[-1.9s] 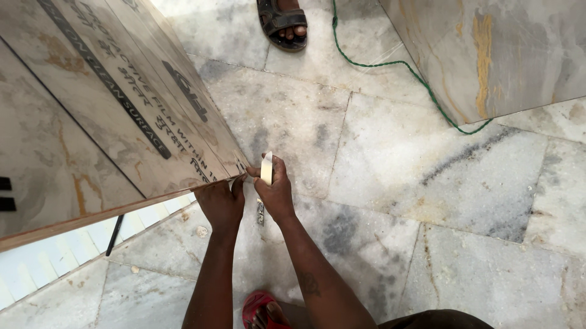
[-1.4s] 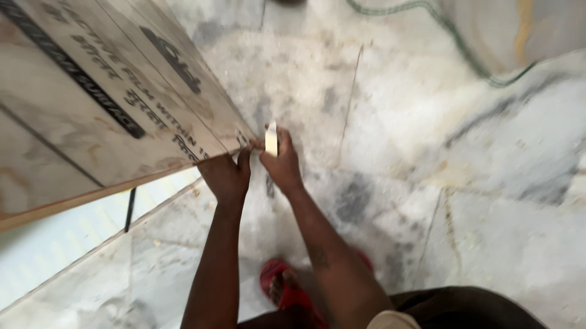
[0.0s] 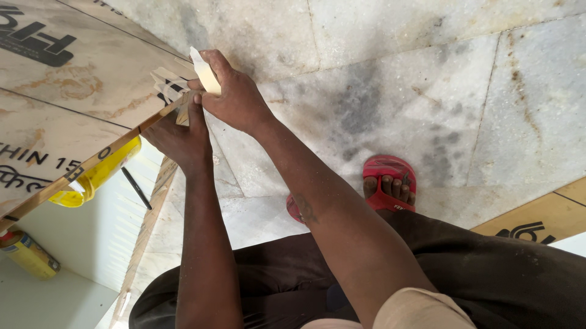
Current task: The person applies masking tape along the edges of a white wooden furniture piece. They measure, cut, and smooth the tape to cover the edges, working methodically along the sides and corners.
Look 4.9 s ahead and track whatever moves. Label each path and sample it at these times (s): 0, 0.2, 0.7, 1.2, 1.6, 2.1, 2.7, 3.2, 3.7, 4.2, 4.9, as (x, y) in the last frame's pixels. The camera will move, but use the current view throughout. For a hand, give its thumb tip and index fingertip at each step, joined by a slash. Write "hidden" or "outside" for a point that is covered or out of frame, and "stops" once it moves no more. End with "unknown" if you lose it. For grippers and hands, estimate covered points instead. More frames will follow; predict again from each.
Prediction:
left hand: (195, 99)/(152, 97) (191, 95)/(162, 92) (192, 101)/(159, 97) (183, 110)/(161, 102) (186, 103)/(156, 98) (185, 111)/(160, 103) (189, 98)/(156, 99) stops

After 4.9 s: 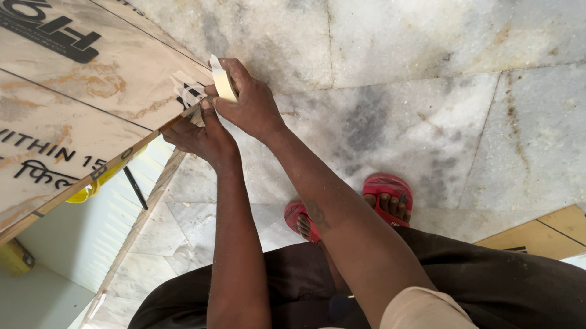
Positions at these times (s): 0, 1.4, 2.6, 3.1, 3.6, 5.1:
roll of cream masking tape: (224, 84) (227, 85) (190, 172) outside hidden hidden
left hand: (205, 103)/(170, 105) (203, 110)/(170, 100) (183, 196)/(184, 197) outside unknown
right hand: (218, 99)/(219, 63) (221, 102)/(218, 64) (183, 192)/(182, 153) outside unknown

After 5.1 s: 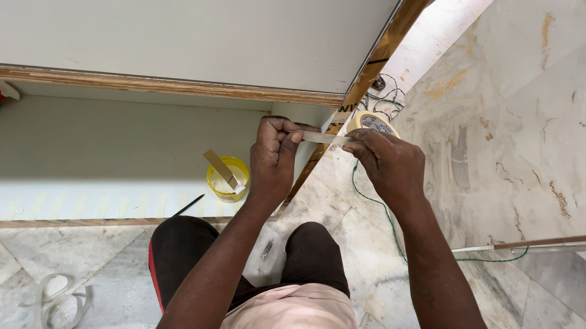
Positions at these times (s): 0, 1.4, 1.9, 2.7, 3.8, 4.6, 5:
roll of cream masking tape: (374, 128) (363, 143) (361, 145) (356, 144) (356, 163) (371, 153) (372, 161)
left hand: (297, 130)/(294, 130) (328, 154)/(307, 121) (328, 152)/(309, 128) (324, 154)/(310, 123) (337, 185)/(320, 141) (318, 157)/(308, 132) (326, 161)/(319, 142)
right hand: (345, 146)/(352, 137) (346, 146)/(372, 130) (331, 141)/(357, 127) (327, 143)/(354, 128) (339, 171)/(350, 148) (353, 155)/(362, 151) (345, 154)/(360, 152)

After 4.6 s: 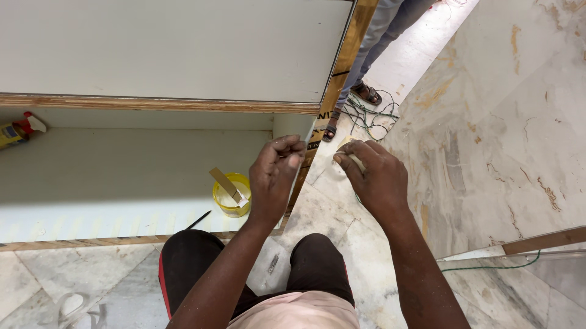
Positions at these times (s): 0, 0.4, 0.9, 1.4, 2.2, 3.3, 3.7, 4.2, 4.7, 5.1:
roll of cream masking tape: (353, 155) (353, 162) (355, 155) (350, 135) (343, 107) (335, 116) (334, 113) (331, 121) (327, 127) (327, 144)
left hand: (303, 160)/(294, 139) (311, 164)/(303, 147) (301, 145)/(299, 134) (296, 143)/(295, 137) (303, 134)/(300, 129) (298, 127)/(295, 112) (322, 141)/(299, 122) (319, 130)/(303, 129) (322, 143)/(298, 122) (298, 119)/(289, 106)
right hand: (336, 158)/(345, 154) (328, 157)/(342, 155) (331, 150)/(343, 149) (330, 146)/(340, 143) (324, 130)/(327, 117) (320, 124)/(323, 109) (322, 123)/(325, 107) (323, 120)/(320, 116) (333, 122)/(328, 110) (309, 113)/(316, 101)

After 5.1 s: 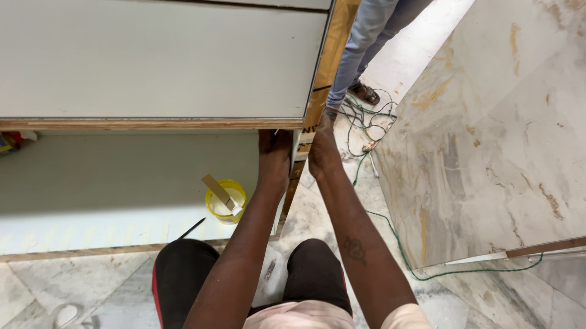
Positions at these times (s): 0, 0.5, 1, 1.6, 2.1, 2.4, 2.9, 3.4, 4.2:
roll of cream masking tape: (317, 153) (316, 176) (316, 201) (328, 184) (345, 164) (347, 160) (341, 144) hidden hidden
left hand: (285, 128)/(277, 113) (285, 126)/(274, 115) (295, 208)/(287, 191) (283, 183)/(278, 186) (276, 172)/(274, 173) (276, 173)/(274, 172) (282, 160)/(279, 158) (287, 154)/(275, 133) (303, 155)/(289, 150)
right hand: (297, 121)/(306, 107) (311, 115)/(308, 105) (309, 207)/(312, 185) (311, 201)/(313, 174) (321, 177)/(329, 173) (321, 174)/(328, 169) (317, 160)/(323, 154) (314, 147)/(314, 142) (307, 142)/(305, 137)

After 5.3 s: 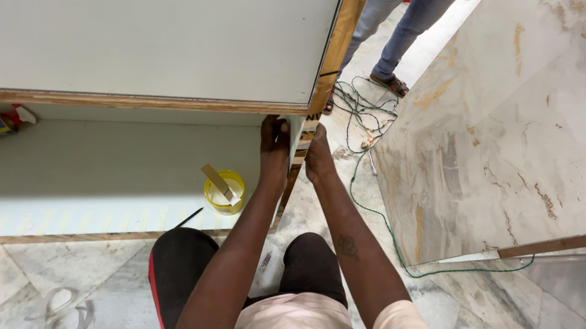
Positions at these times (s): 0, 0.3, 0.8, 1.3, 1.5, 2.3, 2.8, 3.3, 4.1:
roll of cream masking tape: hidden (324, 168) (303, 218) (313, 189) (327, 171) (331, 161) hidden hidden hidden
left hand: (283, 126)/(278, 114) (273, 157)/(269, 156) (296, 211)/(292, 190) (283, 185)/(281, 181) (280, 178)/(279, 174) (278, 174)/(279, 172) (287, 165)/(284, 165) (286, 156)/(275, 132) (305, 169)/(285, 150)
right hand: (294, 129)/(300, 121) (315, 170)/(323, 155) (292, 225)/(293, 204) (299, 203)/(301, 180) (304, 189)/(306, 174) (307, 177)/(312, 168) (308, 162)/(309, 155) (310, 160)/(313, 153) (307, 153)/(305, 146)

